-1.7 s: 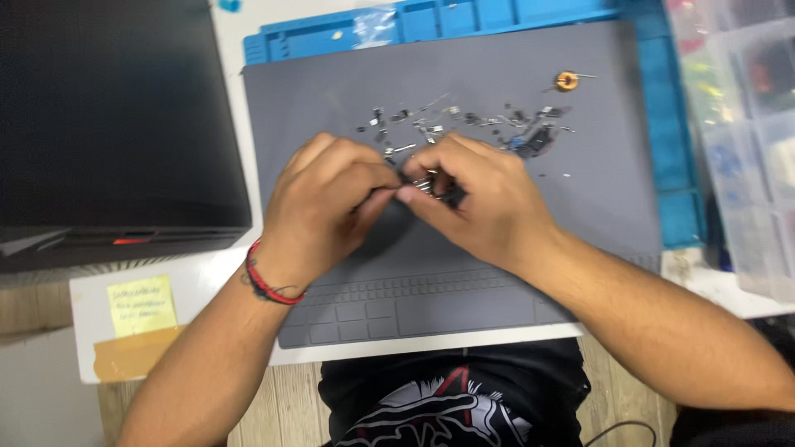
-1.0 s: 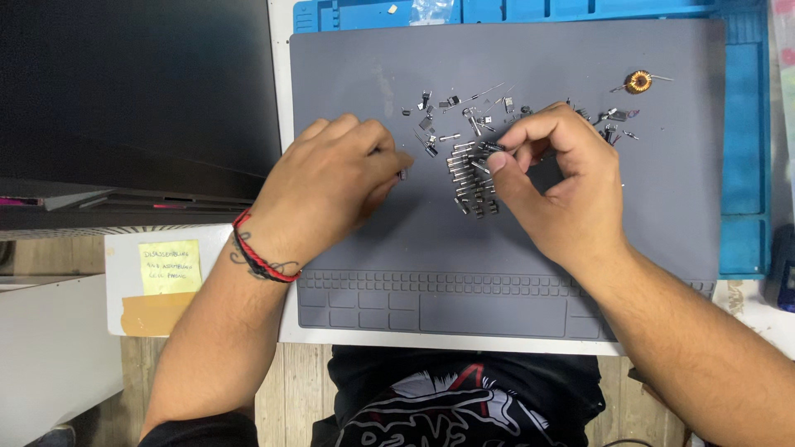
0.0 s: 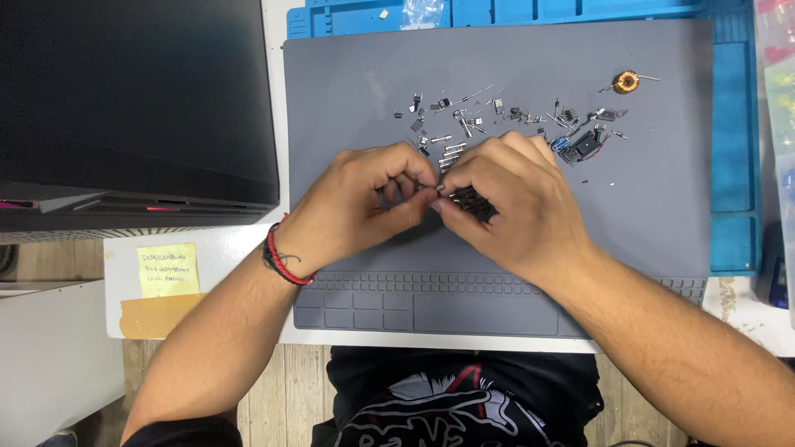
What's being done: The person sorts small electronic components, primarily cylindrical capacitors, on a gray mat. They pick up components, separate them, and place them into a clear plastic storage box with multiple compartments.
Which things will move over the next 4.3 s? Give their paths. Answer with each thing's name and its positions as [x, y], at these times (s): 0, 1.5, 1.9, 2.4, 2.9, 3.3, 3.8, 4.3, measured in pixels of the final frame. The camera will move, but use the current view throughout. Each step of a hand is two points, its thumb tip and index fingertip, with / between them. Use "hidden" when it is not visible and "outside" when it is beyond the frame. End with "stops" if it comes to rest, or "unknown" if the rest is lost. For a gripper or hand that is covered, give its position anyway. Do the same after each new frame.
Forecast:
black cylindrical capacitor: [424, 151] [417, 152] [414, 158] [416, 153] [418, 160] [410, 164] [427, 182] [444, 190]
left hand: [431, 199]/[428, 194] [410, 160]/[399, 152] [415, 163]/[406, 157] [416, 165]/[408, 149] [422, 176]/[420, 152] [414, 175]/[409, 158] [442, 199]/[436, 187] [441, 206]/[438, 184]
right hand: [440, 197]/[448, 192] [436, 197]/[437, 180] [443, 174]/[445, 170] [764, 184]/[739, 161] outside outside [551, 257]/[555, 224] [441, 193]/[432, 181]

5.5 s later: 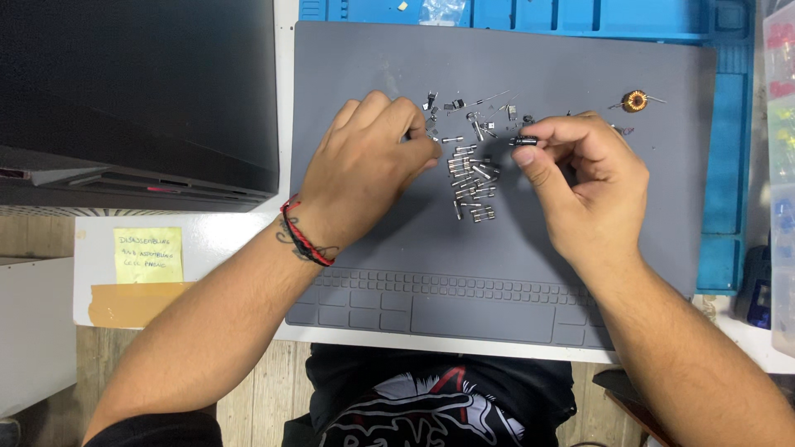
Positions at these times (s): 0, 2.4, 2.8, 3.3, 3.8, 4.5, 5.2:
black cylindrical capacitor: hidden hidden hidden [566, 251] [647, 280] hidden hidden
black cylindrical capacitor: hidden hidden [476, 211] [560, 272] [539, 266] [526, 249] [530, 230]
left hand: [432, 155]/[419, 161] [458, 185]/[457, 171] [475, 219]/[476, 206] [549, 271]/[564, 262] [533, 272]/[537, 260] [524, 250]/[525, 248] [511, 230]/[521, 231]

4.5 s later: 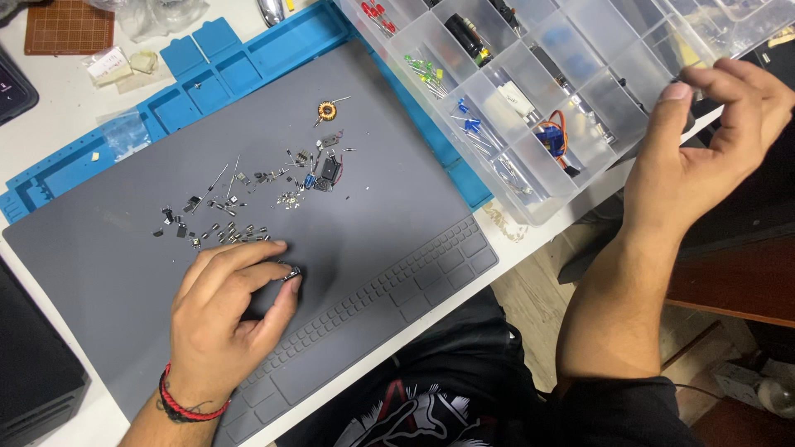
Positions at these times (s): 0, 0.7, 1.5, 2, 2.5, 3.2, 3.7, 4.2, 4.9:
black cylindrical capacitor: [293, 273] [277, 260] [272, 260] [276, 257] [327, 244] hidden hidden hidden hidden
left hand: [294, 275]/[289, 274] [264, 270]/[268, 267] [265, 265]/[260, 257] [258, 263]/[255, 264] [236, 268]/[251, 262] [235, 265]/[256, 266] [74, 247]/[78, 227] [91, 249]/[117, 214] [123, 255]/[134, 227]
right hand: [688, 84]/[695, 72] [325, 282]/[318, 249] [281, 257]/[273, 254] [283, 266]/[277, 249] [335, 244]/[344, 230] [709, 95]/[711, 94] [316, 200]/[314, 170] [283, 130]/[276, 111] [241, 275]/[193, 230]

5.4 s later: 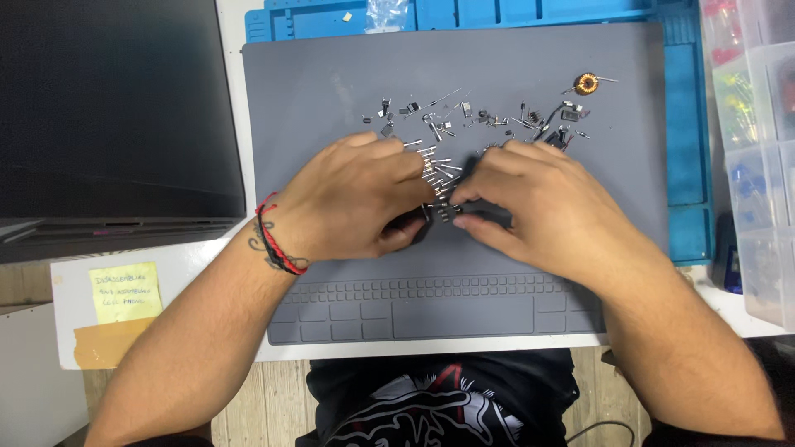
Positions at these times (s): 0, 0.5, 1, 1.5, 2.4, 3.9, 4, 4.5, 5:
glass tube fuse: hidden hidden hidden hidden [450, 176] hidden hidden outside outside
left hand: [421, 213]/[399, 202] [430, 192]/[409, 191] [436, 186]/[407, 194] [437, 179]/[401, 199] [447, 183]/[450, 174] [441, 171]/[439, 168] [440, 168]/[438, 164] [439, 175]/[440, 170] [438, 183]/[441, 177]
right hand: [459, 225]/[459, 203] [452, 212]/[456, 200] [457, 214]/[474, 210] [459, 214]/[472, 208] [460, 183]/[462, 176] outside outside outside outside

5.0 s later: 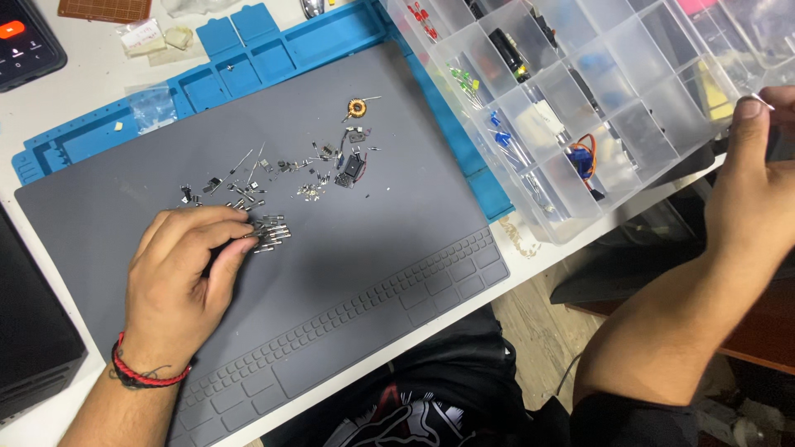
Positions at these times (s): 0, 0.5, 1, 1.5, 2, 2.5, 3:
glass tube fuse: hidden hidden [305, 283] [312, 281] [540, 193] [744, 114] hidden
left hand: [248, 237]/[248, 231] [248, 240]/[252, 235] [286, 292]/[301, 287] [289, 292]/[301, 288] [278, 280]/[294, 276] [296, 275]/[310, 281] [302, 275]/[312, 277]
right hand: [756, 105]/[762, 94] [758, 142]/[771, 128] [359, 329]/[367, 306] [321, 283]/[327, 275] [438, 282]/[452, 278] [741, 126]/[747, 131] [666, 233]/[656, 245]

